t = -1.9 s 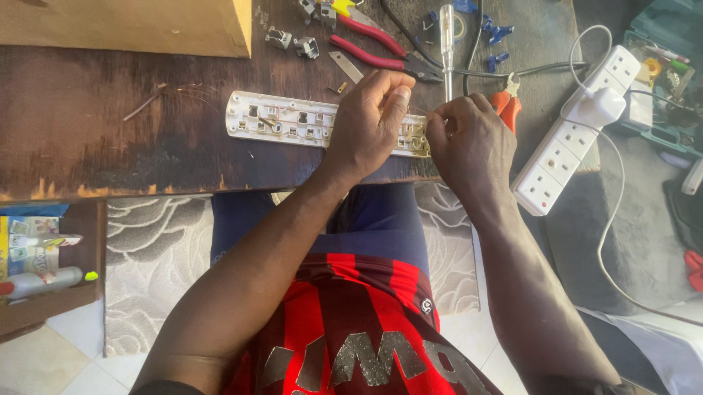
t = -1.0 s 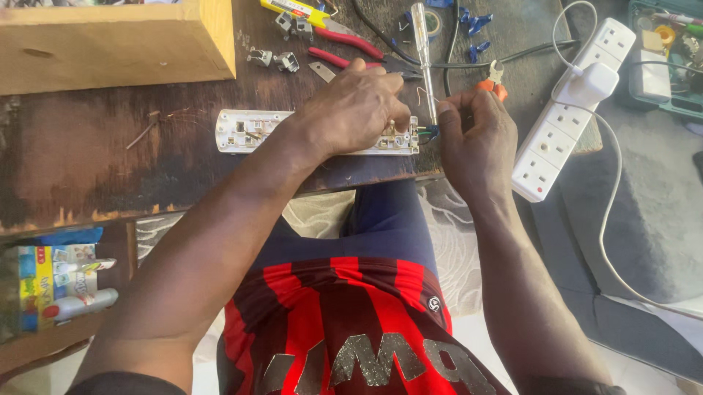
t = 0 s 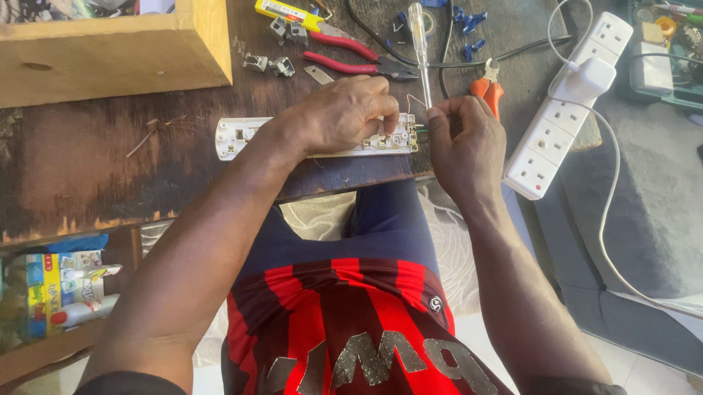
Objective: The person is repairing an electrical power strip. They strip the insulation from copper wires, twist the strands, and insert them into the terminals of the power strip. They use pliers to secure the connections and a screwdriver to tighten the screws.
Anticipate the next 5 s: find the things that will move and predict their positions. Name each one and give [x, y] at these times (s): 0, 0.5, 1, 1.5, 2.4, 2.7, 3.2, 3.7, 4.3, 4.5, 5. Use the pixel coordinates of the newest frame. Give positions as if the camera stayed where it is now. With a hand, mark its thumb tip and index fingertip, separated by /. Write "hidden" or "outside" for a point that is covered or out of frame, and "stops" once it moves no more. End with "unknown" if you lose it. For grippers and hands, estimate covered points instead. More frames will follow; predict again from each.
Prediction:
thin copper wire: [415, 99] [405, 106] [398, 112] [399, 109] [406, 107] stops
small brass contact: [383, 137] [371, 124] [377, 133] [377, 133] [368, 135] [367, 138] [371, 139] hidden hidden hidden [370, 107]
left hand: [383, 128]/[384, 130] [364, 116]/[362, 115] [373, 106]/[371, 107] [386, 106]/[382, 101] [370, 123]/[386, 128] [369, 127]/[379, 130] [373, 129]/[374, 129] [379, 124]/[371, 128] [381, 121]/[372, 125] [380, 121]/[371, 123] [368, 107]/[361, 108]
right hand: [434, 112]/[442, 116] [425, 116]/[434, 119] [413, 120]/[422, 124] [411, 117]/[421, 121] [423, 119]/[432, 124] [423, 120]/[433, 126] stops

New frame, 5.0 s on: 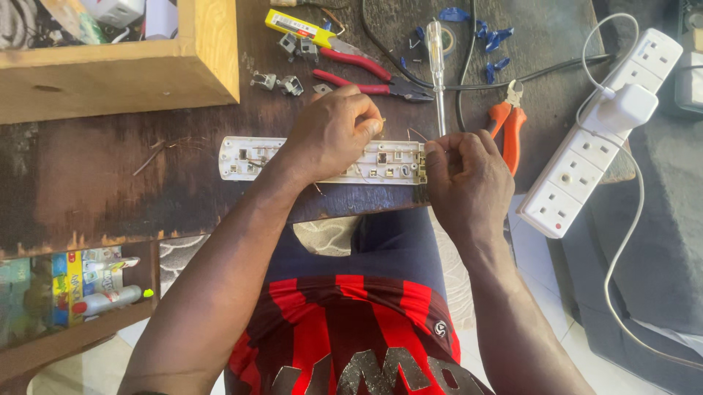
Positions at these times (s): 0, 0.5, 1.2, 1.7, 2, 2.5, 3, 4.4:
thin copper wire: [416, 133] [412, 134] [408, 133] [413, 138] [414, 138] [415, 138] [413, 121] [394, 125]
left hand: [378, 125]/[372, 125] [366, 112]/[359, 114] [386, 124]/[388, 120] [399, 129]/[397, 130] [401, 129]/[396, 132] [399, 131]/[398, 131] [397, 123]/[397, 122] [378, 135]/[372, 134]
right hand: [433, 146]/[441, 151] [429, 145]/[437, 149] [423, 143]/[433, 148] [425, 147]/[435, 151] [424, 148]/[434, 151] [428, 142]/[437, 144] [430, 132]/[442, 133] [413, 146]/[406, 122]

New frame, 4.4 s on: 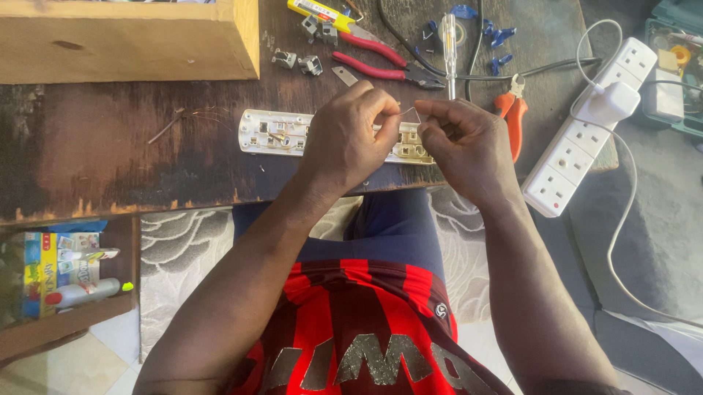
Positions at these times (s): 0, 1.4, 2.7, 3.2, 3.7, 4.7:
left hand: [396, 115]/[390, 114] [388, 101]/[398, 96] [404, 116]/[403, 116] [398, 117]/[396, 119] stops
right hand: [426, 129]/[421, 106] [436, 125]/[431, 104] [432, 119]/[427, 116] [433, 114]/[425, 112] [432, 118]/[420, 113] [421, 111]/[417, 117]

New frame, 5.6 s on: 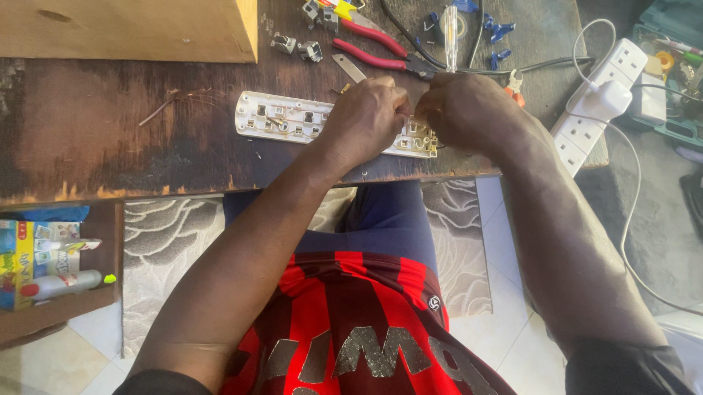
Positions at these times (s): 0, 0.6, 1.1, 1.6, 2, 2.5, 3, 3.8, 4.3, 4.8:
thin copper wire: [413, 117] hidden hidden hidden hidden hidden hidden [421, 103] [427, 85] [423, 93]
left hand: [402, 116]/[397, 117] [404, 115]/[397, 116] [411, 121]/[414, 125] [415, 118]/[408, 122] [412, 112]/[415, 112] [421, 111]/[417, 101] [413, 110]/[417, 90] [405, 114]/[404, 109] [408, 120]/[404, 112] [411, 115]/[403, 116]
right hand: [430, 107]/[425, 114] [435, 110]/[423, 111] [428, 111]/[422, 111] [430, 106]/[420, 105] [431, 108]/[424, 100] [432, 104]/[426, 97] [432, 98]/[431, 54] [426, 107]/[424, 94] [427, 90]/[424, 69] [424, 96]/[425, 84]

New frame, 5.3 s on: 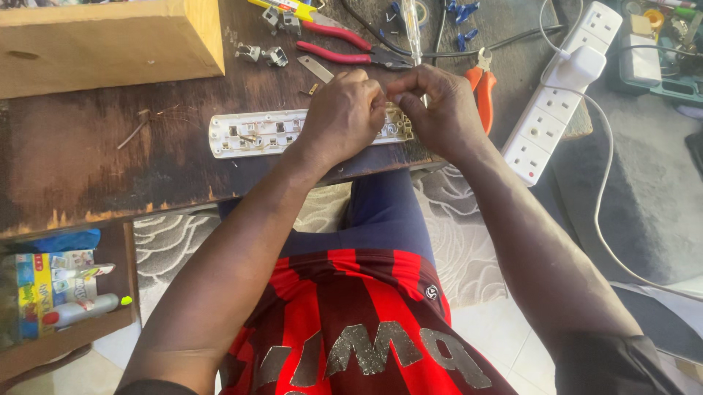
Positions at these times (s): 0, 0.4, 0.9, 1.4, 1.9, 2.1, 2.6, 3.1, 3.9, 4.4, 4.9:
thin copper wire: [390, 97] [387, 102] [383, 111] [391, 111] hidden hidden hidden [387, 105] hidden hidden [387, 105]
left hand: [382, 104]/[375, 104] [380, 108]/[374, 102] [377, 109]/[376, 104] [376, 106]/[374, 111] [382, 107]/[379, 108] [376, 108]/[377, 109] [380, 104]/[378, 107] [372, 116]/[374, 113] [373, 108]/[373, 109] [367, 94]/[370, 89] [377, 92]/[371, 92]
right hand: [397, 99]/[395, 90] [392, 103]/[392, 95] [389, 111]/[390, 106] [411, 105]/[407, 81] [389, 113]/[396, 110] [386, 120]/[391, 118] [383, 131]/[381, 123] [399, 106]/[395, 100] [394, 111]/[392, 102] [390, 117]/[388, 111] [406, 103]/[402, 99]

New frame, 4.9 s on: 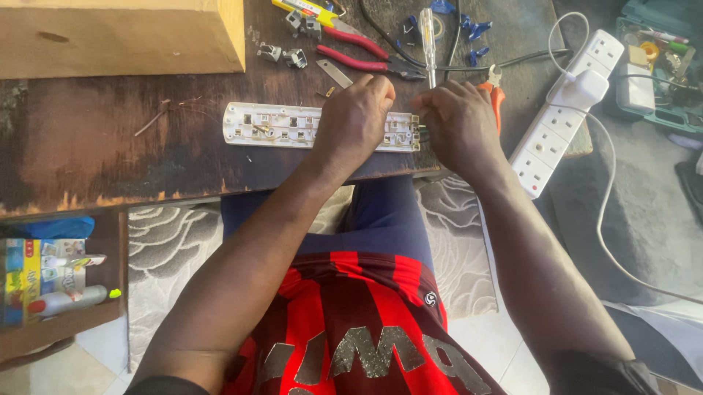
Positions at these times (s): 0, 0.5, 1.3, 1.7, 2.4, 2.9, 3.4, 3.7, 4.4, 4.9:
left hand: [393, 99]/[387, 98] [392, 98]/[389, 97] [394, 104]/[392, 74] [391, 128]/[391, 104] [393, 119]/[392, 114] [391, 116]/[389, 115] [390, 113]/[385, 111] [388, 114]/[385, 99] [388, 110]/[393, 91] [396, 123]/[390, 115]
right hand: [420, 112]/[416, 108] [401, 119]/[399, 109] [395, 129]/[396, 111] [400, 125]/[399, 109] [392, 112]/[392, 100] [392, 106]/[390, 96] [400, 106]/[400, 94] [412, 117]/[413, 108] [415, 119]/[412, 109] [413, 115]/[414, 114]

